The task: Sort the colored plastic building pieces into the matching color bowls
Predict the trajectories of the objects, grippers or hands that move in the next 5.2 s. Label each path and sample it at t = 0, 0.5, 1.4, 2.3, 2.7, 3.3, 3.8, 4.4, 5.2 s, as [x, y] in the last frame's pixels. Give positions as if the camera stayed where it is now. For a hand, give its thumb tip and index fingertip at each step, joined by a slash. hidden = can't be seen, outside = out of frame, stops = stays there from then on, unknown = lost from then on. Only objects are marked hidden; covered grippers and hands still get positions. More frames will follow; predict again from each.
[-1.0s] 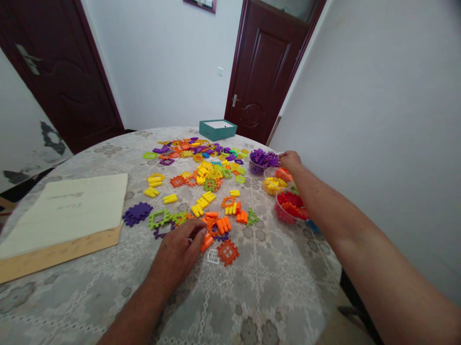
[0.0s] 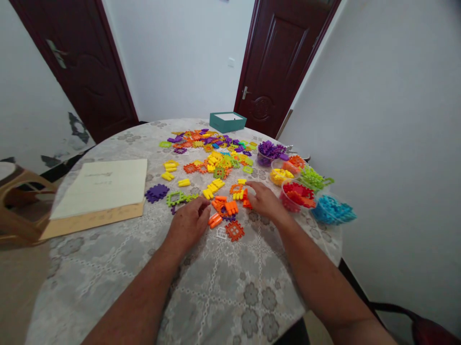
bunch of orange peg blocks: [246, 201] [240, 201] [240, 204] [221, 209] [220, 212] [226, 213] [228, 215] [310, 143] [297, 161]
left hand: [209, 208]/[211, 206] [216, 221]/[219, 212] [217, 215]/[214, 207] [217, 207]/[222, 201] [219, 216]/[219, 194] [221, 210]/[225, 202] [225, 212]/[230, 205] [214, 201]/[208, 198] unknown
right hand: [251, 195]/[245, 185] [246, 205]/[242, 198] [242, 209]/[237, 200] [224, 218]/[218, 205] [218, 222]/[213, 205] [220, 222]/[216, 203] [218, 224]/[213, 206] [300, 150]/[299, 139] [295, 158]/[291, 152]

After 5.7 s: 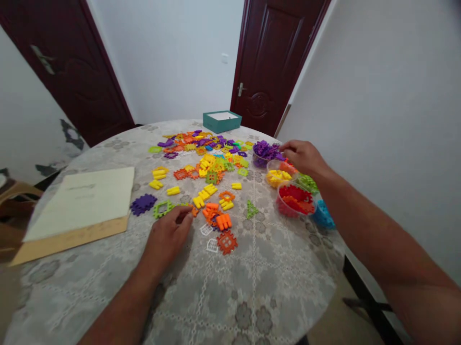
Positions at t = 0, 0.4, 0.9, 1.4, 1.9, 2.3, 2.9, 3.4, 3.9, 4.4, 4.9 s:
bunch of orange peg blocks: [218, 217] [218, 217] [216, 214] [215, 212] [216, 211] [216, 209] [214, 208] [223, 203] [206, 217] [202, 214] [197, 214]
left hand: [195, 214]/[195, 211] [164, 205]/[165, 199] [170, 206]/[172, 201] [174, 207]/[176, 202] [223, 254]/[229, 236] [223, 250]/[227, 241] [198, 212]/[203, 214] [207, 222]/[206, 232] [203, 217]/[206, 218] [192, 222]/[198, 218] [192, 220]/[193, 213]
right hand: [286, 152]/[280, 150] [228, 210]/[222, 203] [229, 214]/[222, 201] [218, 221]/[212, 217] [220, 217]/[216, 216] [221, 220]/[218, 216] [226, 209]/[224, 205] [237, 199]/[236, 191] [212, 214]/[205, 212] [218, 210]/[210, 204] [204, 215]/[207, 210]

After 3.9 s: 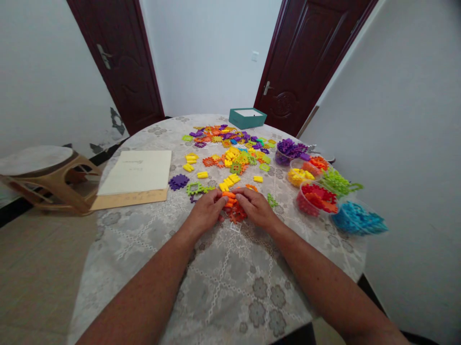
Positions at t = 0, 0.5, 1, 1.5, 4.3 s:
bunch of orange peg blocks: [230, 199] [225, 198] [221, 197] [224, 195] [314, 161]
left hand: [230, 198]/[231, 200] [218, 201]/[223, 199] [218, 200]/[219, 195] [218, 196]/[220, 194] [214, 194]/[211, 192]
right hand: [237, 197]/[230, 194] [239, 196]/[233, 190] [227, 198]/[229, 195] [228, 197]/[227, 194] [320, 158]/[317, 158]

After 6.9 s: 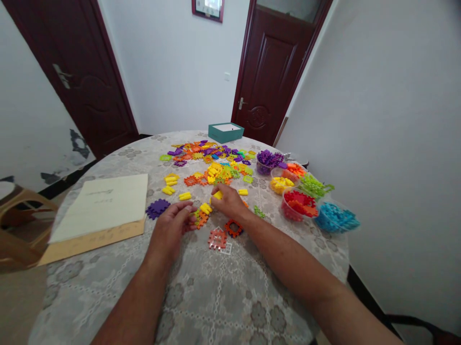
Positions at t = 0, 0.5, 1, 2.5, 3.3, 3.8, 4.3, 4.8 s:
bunch of yellow peg blocks: [217, 196] [210, 208] [213, 205] [219, 198] [282, 181] stops
bunch of yellow peg blocks: [240, 212] [240, 212] [240, 212] [240, 212] [240, 212] [241, 212] [237, 211] [209, 208]
left hand: [194, 208]/[193, 205] [196, 210]/[195, 209] [201, 212]/[199, 209] [203, 211]/[202, 215] [181, 204]/[178, 205] [145, 204]/[147, 207] [161, 207]/[163, 208] [124, 211]/[125, 210]
right hand: [213, 200]/[211, 196] [223, 195]/[222, 192] [215, 208]/[210, 200] [214, 207]/[211, 191] [288, 169]/[285, 165] [246, 213]/[242, 209] [240, 215]/[237, 212] [214, 211]/[203, 204]

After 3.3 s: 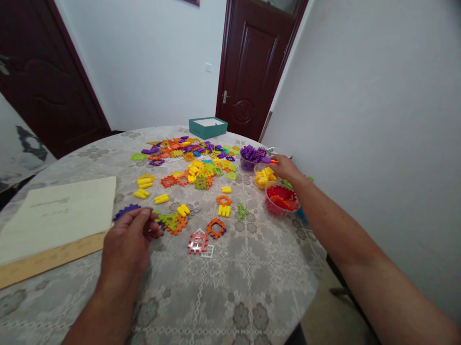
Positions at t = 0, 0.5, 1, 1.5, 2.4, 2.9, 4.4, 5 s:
bunch of yellow peg blocks: [224, 211] [223, 212] [217, 213] [188, 211] [216, 199] [265, 176] stops
bunch of yellow peg blocks: [145, 186] [145, 186] [145, 186] [145, 186] [145, 186] [145, 186] [161, 194] [192, 204]
left hand: [152, 210]/[150, 211] [103, 215]/[108, 217] [128, 215]/[132, 215] [78, 224]/[82, 222] [140, 216]/[140, 217] [149, 222]/[150, 221] [163, 196]/[162, 190] [196, 205]/[195, 197]
right hand: [271, 164]/[269, 160] [230, 212]/[226, 208] [222, 215]/[219, 212] [195, 213]/[183, 206] [216, 203]/[207, 194] [264, 166]/[264, 161] [215, 230]/[210, 233] [214, 228]/[210, 229]

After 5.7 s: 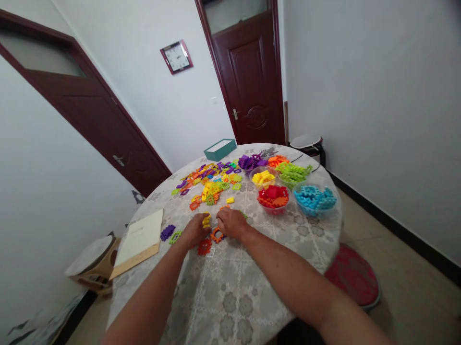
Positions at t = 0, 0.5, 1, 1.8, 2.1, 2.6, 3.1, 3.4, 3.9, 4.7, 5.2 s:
left hand: [209, 228]/[210, 215] [208, 224]/[209, 216] [200, 217]/[201, 212] [206, 233]/[207, 228] [203, 226]/[206, 219] [215, 222]/[217, 217] [210, 215]/[210, 209] [213, 209]/[216, 207] [207, 213]/[210, 213] [214, 216]/[218, 212] [213, 214]/[217, 215]
right hand: [219, 220]/[218, 219] [222, 217]/[221, 218] [215, 219]/[213, 215] [229, 219]/[221, 218] [231, 220]/[222, 219] [229, 222]/[221, 220] [224, 219]/[216, 214] [216, 223]/[214, 206] [220, 219]/[218, 212] [219, 223]/[219, 210] [216, 225]/[214, 211]

